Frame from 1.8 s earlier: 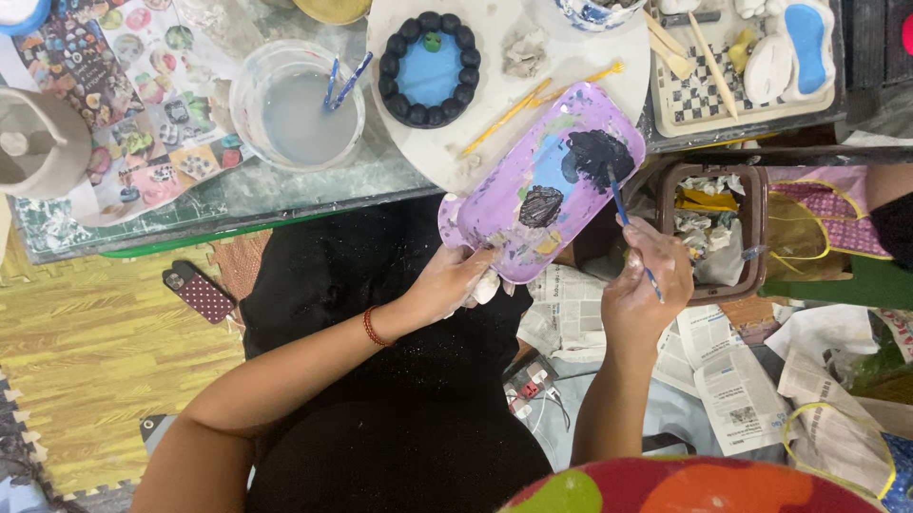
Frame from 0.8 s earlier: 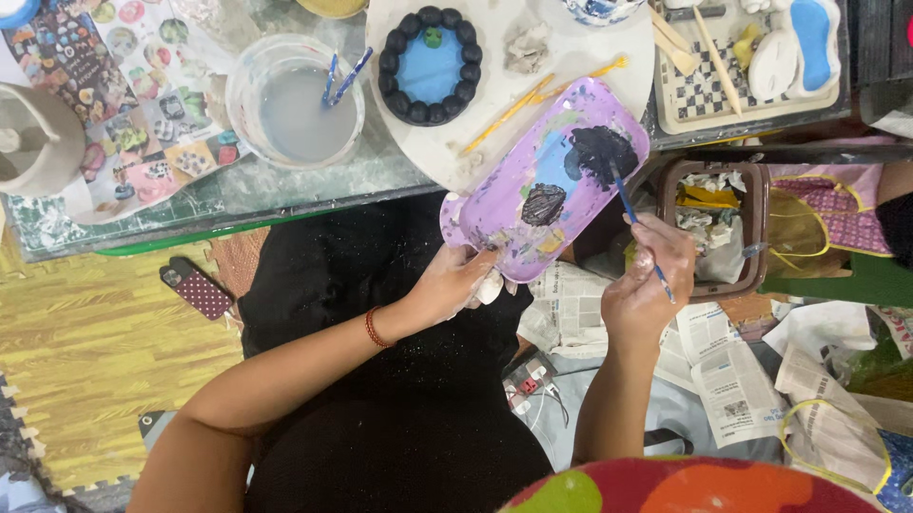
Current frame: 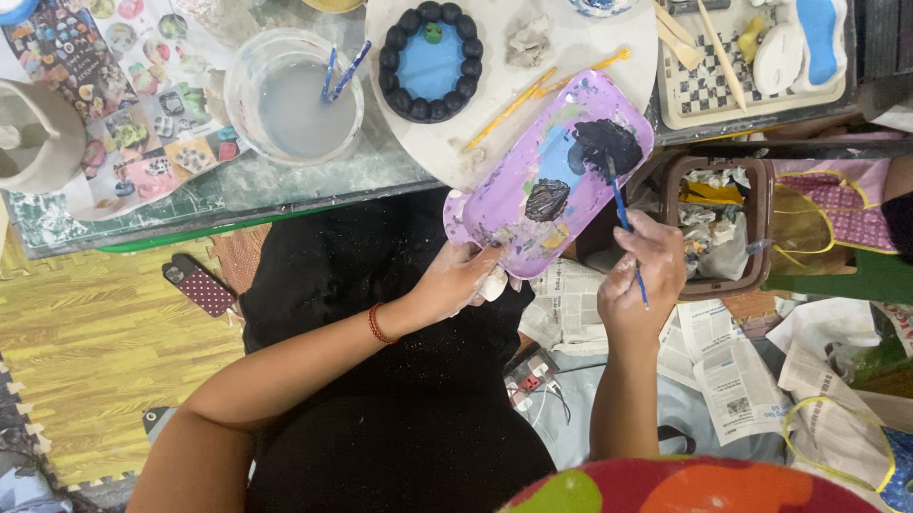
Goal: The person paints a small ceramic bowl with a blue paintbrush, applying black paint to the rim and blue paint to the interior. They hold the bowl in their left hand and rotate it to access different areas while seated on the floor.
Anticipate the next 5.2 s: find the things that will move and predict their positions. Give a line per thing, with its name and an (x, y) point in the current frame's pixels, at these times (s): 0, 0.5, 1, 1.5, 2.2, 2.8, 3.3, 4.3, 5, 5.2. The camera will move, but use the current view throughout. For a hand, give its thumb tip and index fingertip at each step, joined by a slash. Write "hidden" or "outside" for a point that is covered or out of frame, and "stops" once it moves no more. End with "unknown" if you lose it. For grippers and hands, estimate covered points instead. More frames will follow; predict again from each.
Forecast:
blue paintbrush: (626, 232) (643, 232) (619, 233) (624, 209) (628, 224) (632, 213) (615, 235) (616, 206) (616, 240) (627, 240)
right hand: (628, 243)/(627, 235) (648, 245)/(643, 231) (622, 248)/(619, 234) (624, 223)/(621, 210) (635, 235)/(629, 223) (636, 233)/(631, 219) (620, 249)/(614, 232) (617, 224)/(613, 207) (622, 253)/(622, 247) (639, 247)/(634, 242)

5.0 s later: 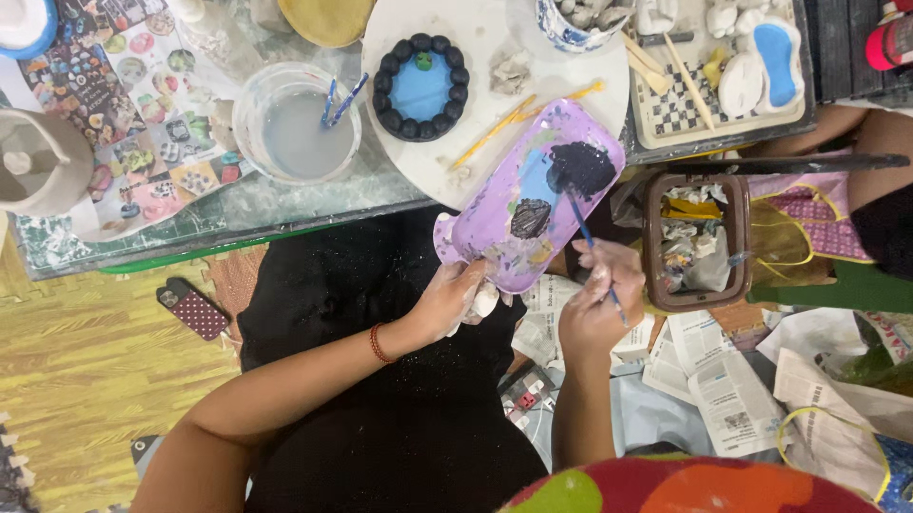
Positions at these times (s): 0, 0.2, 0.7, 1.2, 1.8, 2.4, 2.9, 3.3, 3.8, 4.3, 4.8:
purple plastic palette tray: (536, 195) (536, 198) (537, 197) (537, 199) (539, 197) (533, 198) (520, 204) stops
blue paintbrush: (595, 252) (605, 251) (592, 243) (589, 247) (604, 249) (603, 243) (611, 246) (599, 261) (569, 257) (604, 248) (604, 249)
crumpled white tissue: (484, 301) (482, 301) (484, 301) (484, 303) (483, 299) (478, 301) (464, 308) stops
left hand: (485, 260)/(502, 284) (484, 262)/(503, 281) (486, 261)/(502, 282) (487, 262)/(500, 285) (488, 260)/(503, 282) (487, 262)/(496, 288) (477, 270)/(481, 294) (464, 272)/(472, 277) (470, 274)/(476, 271) stops
right hand: (601, 263)/(601, 258) (616, 257)/(612, 254) (599, 255)/(594, 242) (591, 261)/(594, 250) (604, 247)/(604, 240) (609, 247)/(603, 241) (614, 248)/(608, 241) (601, 269)/(598, 257) (569, 282)/(567, 266) (609, 259)/(602, 245) (611, 264)/(604, 247)

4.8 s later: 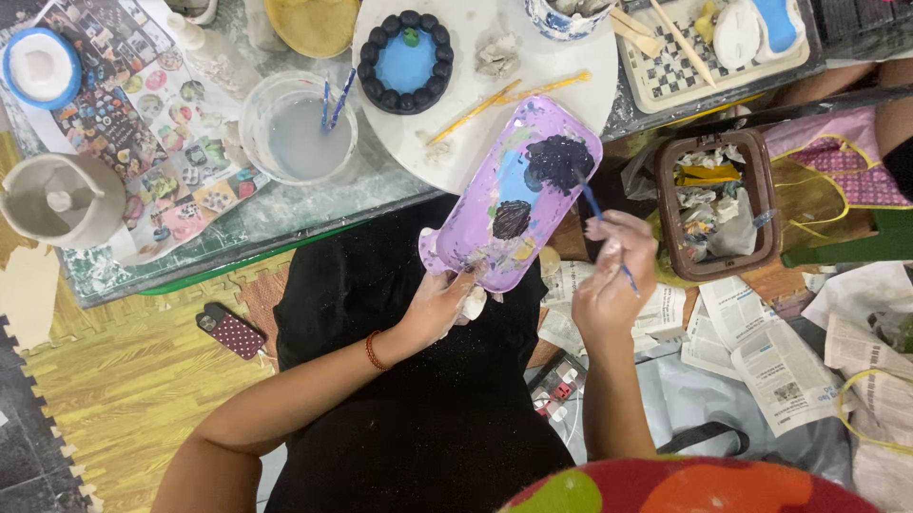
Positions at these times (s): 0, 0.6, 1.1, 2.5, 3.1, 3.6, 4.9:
purple plastic palette tray: (518, 194) (516, 195) (517, 196) (513, 197) (510, 192) (492, 179) (483, 180)
blue paintbrush: (606, 232) (596, 235) (616, 218) (584, 229) (622, 234) (643, 230) (538, 194)
crumpled white tissue: (472, 304) (471, 305) (472, 306) (467, 304) (462, 296) (424, 279) (374, 252)
left hand: (482, 269)/(485, 264) (479, 270)/(483, 266) (481, 270)/(484, 265) (474, 266)/(483, 264) (472, 260)/(481, 267) (424, 238)/(429, 221) (401, 238)/(385, 245)
right hand: (614, 247)/(606, 230) (602, 242)/(594, 236) (633, 229)/(621, 222) (585, 245)/(592, 235) (651, 262)/(644, 239) (687, 236)/(667, 243) (554, 199)/(564, 201)

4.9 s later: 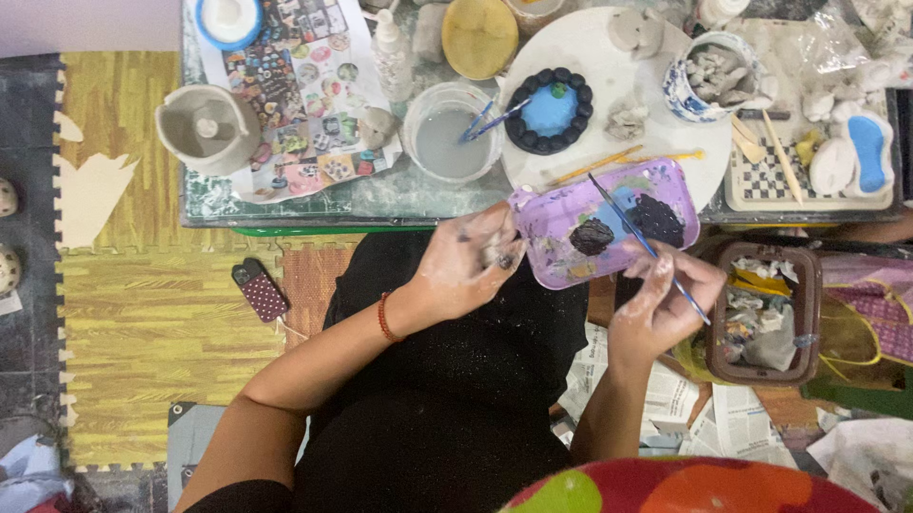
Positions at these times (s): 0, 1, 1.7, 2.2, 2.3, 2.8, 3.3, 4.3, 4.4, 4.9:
blue paintbrush: (649, 248) (680, 256) (705, 278) (760, 329) (776, 355) (774, 411) (749, 420) (721, 433) (724, 427) (760, 407)
small blue bowl with black beaded rim: (548, 110) (548, 110) (555, 112) (633, 177) (635, 216) (609, 265) (614, 295) stops
crumpled white tissue: (498, 252) (448, 67) stops
left hand: (518, 248)/(499, 250) (493, 242)/(507, 223) (577, 152)/(565, 36) (643, 239)/(640, 108) (636, 281)/(618, 116) (613, 331)/(644, 235) (608, 360)/(636, 225) (611, 352)/(631, 229) stops
right hand: (666, 257)/(670, 261) (702, 283)/(705, 283) (732, 315)/(731, 306) (763, 347)/(792, 369) (776, 352)/(819, 396) (770, 385)/(841, 443) (793, 442)/(832, 422) (749, 484)/(818, 462) (766, 477)/(808, 446) (829, 481)/(849, 432)

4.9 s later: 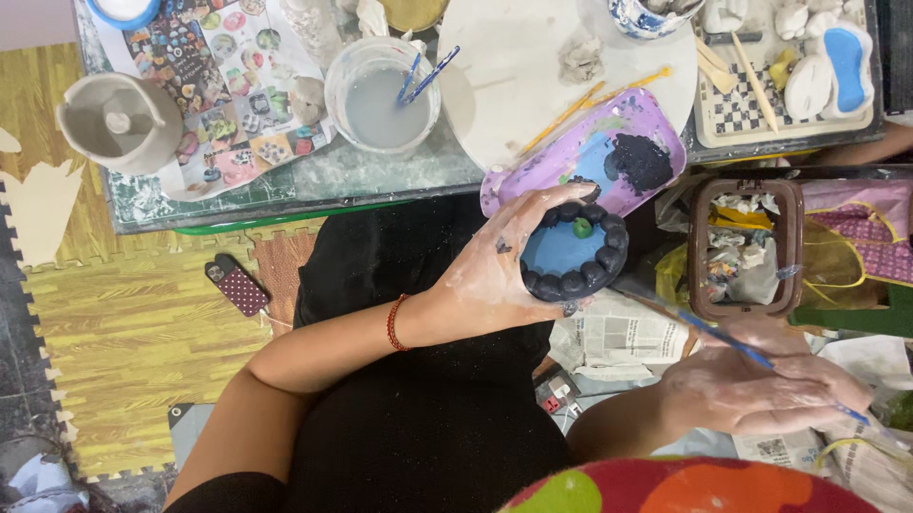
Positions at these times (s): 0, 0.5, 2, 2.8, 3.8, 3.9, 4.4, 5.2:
blue paintbrush: (742, 349) (719, 352) (688, 379) (650, 368) (667, 381) (680, 380) (715, 382) (734, 385)
left hand: (575, 315)/(587, 188) (570, 315)/(586, 194) (541, 246)/(600, 199) (570, 261)/(623, 247) (576, 295)/(581, 183) (573, 302)/(583, 186) (585, 296)/(587, 193) (579, 306)/(591, 215)
right hand: (813, 418)/(833, 366) (775, 370)/(786, 346) (756, 435)/(802, 398) (647, 413)/(665, 400) (710, 434)/(700, 399) (717, 425)/(732, 405) (752, 381)/(797, 444) (754, 387)/(847, 451)

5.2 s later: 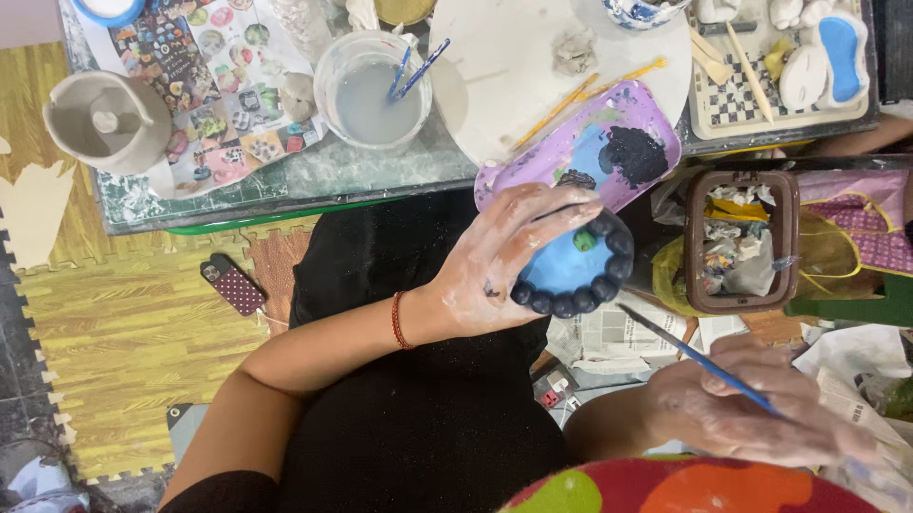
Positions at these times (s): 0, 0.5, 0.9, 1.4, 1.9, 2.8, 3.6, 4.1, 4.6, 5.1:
blue paintbrush: (730, 382) (765, 351) (755, 315) (746, 294) (753, 321) (740, 391) (696, 385) (667, 376) (645, 370) (649, 378)
small blue bowl with black beaded rim: (572, 261) (571, 281) (564, 274) (561, 273) (563, 276) (572, 273) (569, 268) (559, 261) (564, 266) (564, 268)
left hand: (575, 304)/(585, 214) (553, 335)/(593, 239) (561, 318)/(586, 230) (553, 320)/(580, 232) (537, 330)/(585, 243) (556, 280)/(613, 262) (540, 267)/(602, 248) (535, 266)/(584, 238) (549, 274)/(599, 256) (552, 278)/(600, 259)
right hand: (750, 383)/(843, 446) (745, 333)/(848, 367) (806, 341)/(828, 310) (788, 311)/(802, 290) (805, 338)/(848, 319) (786, 423)/(827, 402) (745, 437)/(794, 436) (652, 413)/(665, 393) (663, 391)/(686, 401) (683, 419)/(698, 411)

